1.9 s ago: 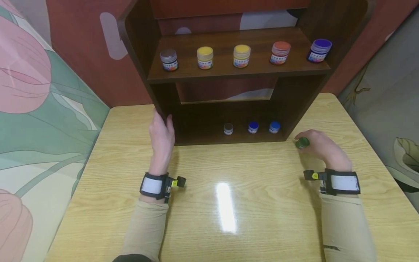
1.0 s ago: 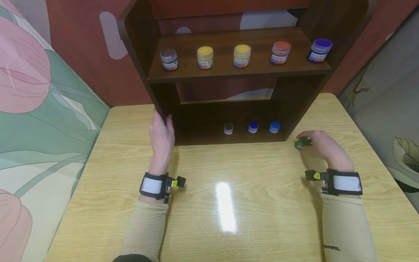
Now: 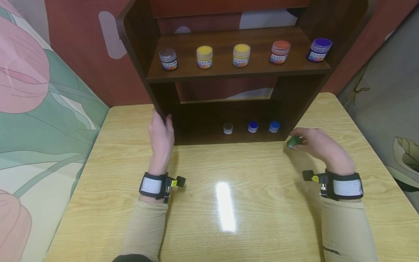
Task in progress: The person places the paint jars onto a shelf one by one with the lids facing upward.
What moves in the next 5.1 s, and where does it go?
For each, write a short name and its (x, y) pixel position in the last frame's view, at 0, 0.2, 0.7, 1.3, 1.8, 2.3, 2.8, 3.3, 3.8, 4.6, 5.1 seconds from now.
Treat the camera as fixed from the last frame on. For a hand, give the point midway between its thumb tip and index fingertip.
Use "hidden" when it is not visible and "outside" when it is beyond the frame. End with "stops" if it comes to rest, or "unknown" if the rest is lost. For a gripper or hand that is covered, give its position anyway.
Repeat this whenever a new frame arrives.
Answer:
small green paint jar: (294, 142) (290, 141) (285, 138) (283, 135) (278, 135) (266, 132) (261, 132) (249, 130) (242, 130) (231, 129) (229, 128)
right hand: (293, 143) (290, 143) (284, 139) (282, 135) (277, 134) (266, 132) (261, 131) (248, 129) (241, 130) (230, 130) (228, 128)

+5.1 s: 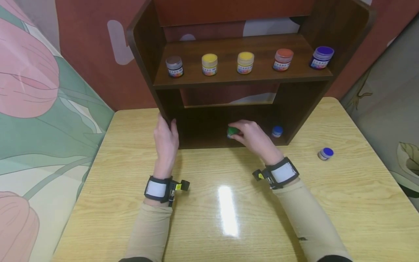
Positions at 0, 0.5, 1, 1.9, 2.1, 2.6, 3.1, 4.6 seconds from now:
small green paint jar: (232, 132) (226, 130) (221, 131) (214, 133) (213, 134) (210, 135) (208, 134) (207, 135)
right hand: (231, 132) (225, 130) (220, 132) (213, 133) (212, 133) (209, 134) stops

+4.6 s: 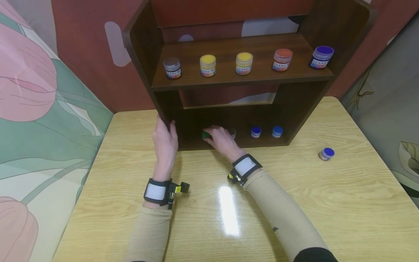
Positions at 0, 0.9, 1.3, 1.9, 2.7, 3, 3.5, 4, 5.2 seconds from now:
right hand: (205, 135) (205, 135) (206, 132) (214, 129) (235, 139) (249, 146) (274, 152) (301, 153) (325, 153)

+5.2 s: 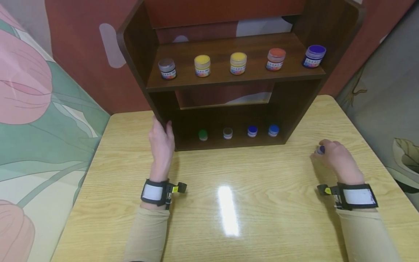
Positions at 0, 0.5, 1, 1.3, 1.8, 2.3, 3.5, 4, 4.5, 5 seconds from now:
small violet-blue paint jar: (321, 151) (320, 150) (315, 150) (313, 148) (304, 148) (297, 146) (280, 140) (269, 138) (255, 136) (243, 134)
right hand: (321, 151) (321, 151) (315, 148) (311, 146) (300, 146) (295, 144) (278, 139) (267, 137) (252, 134) (241, 133)

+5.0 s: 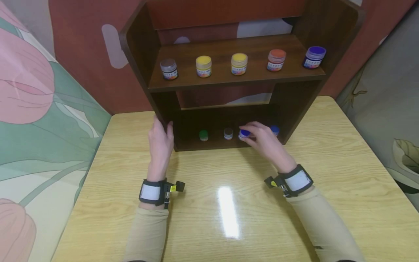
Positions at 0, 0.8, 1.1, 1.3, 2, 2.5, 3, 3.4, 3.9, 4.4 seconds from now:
small violet-blue paint jar: (244, 134) (226, 132) (221, 131) (216, 131) (201, 132) (195, 133) (191, 134) (186, 135) (185, 136) (183, 138)
right hand: (242, 134) (225, 131) (219, 131) (215, 130) (200, 131) (194, 132) (190, 134) (186, 136) (184, 137) (184, 139)

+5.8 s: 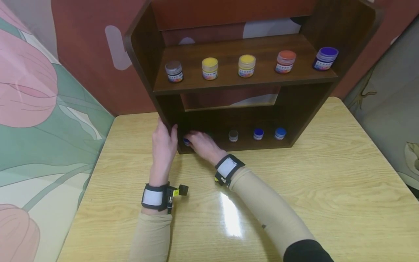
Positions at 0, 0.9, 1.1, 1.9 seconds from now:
right hand: (188, 142) (194, 138) (198, 136) (227, 138)

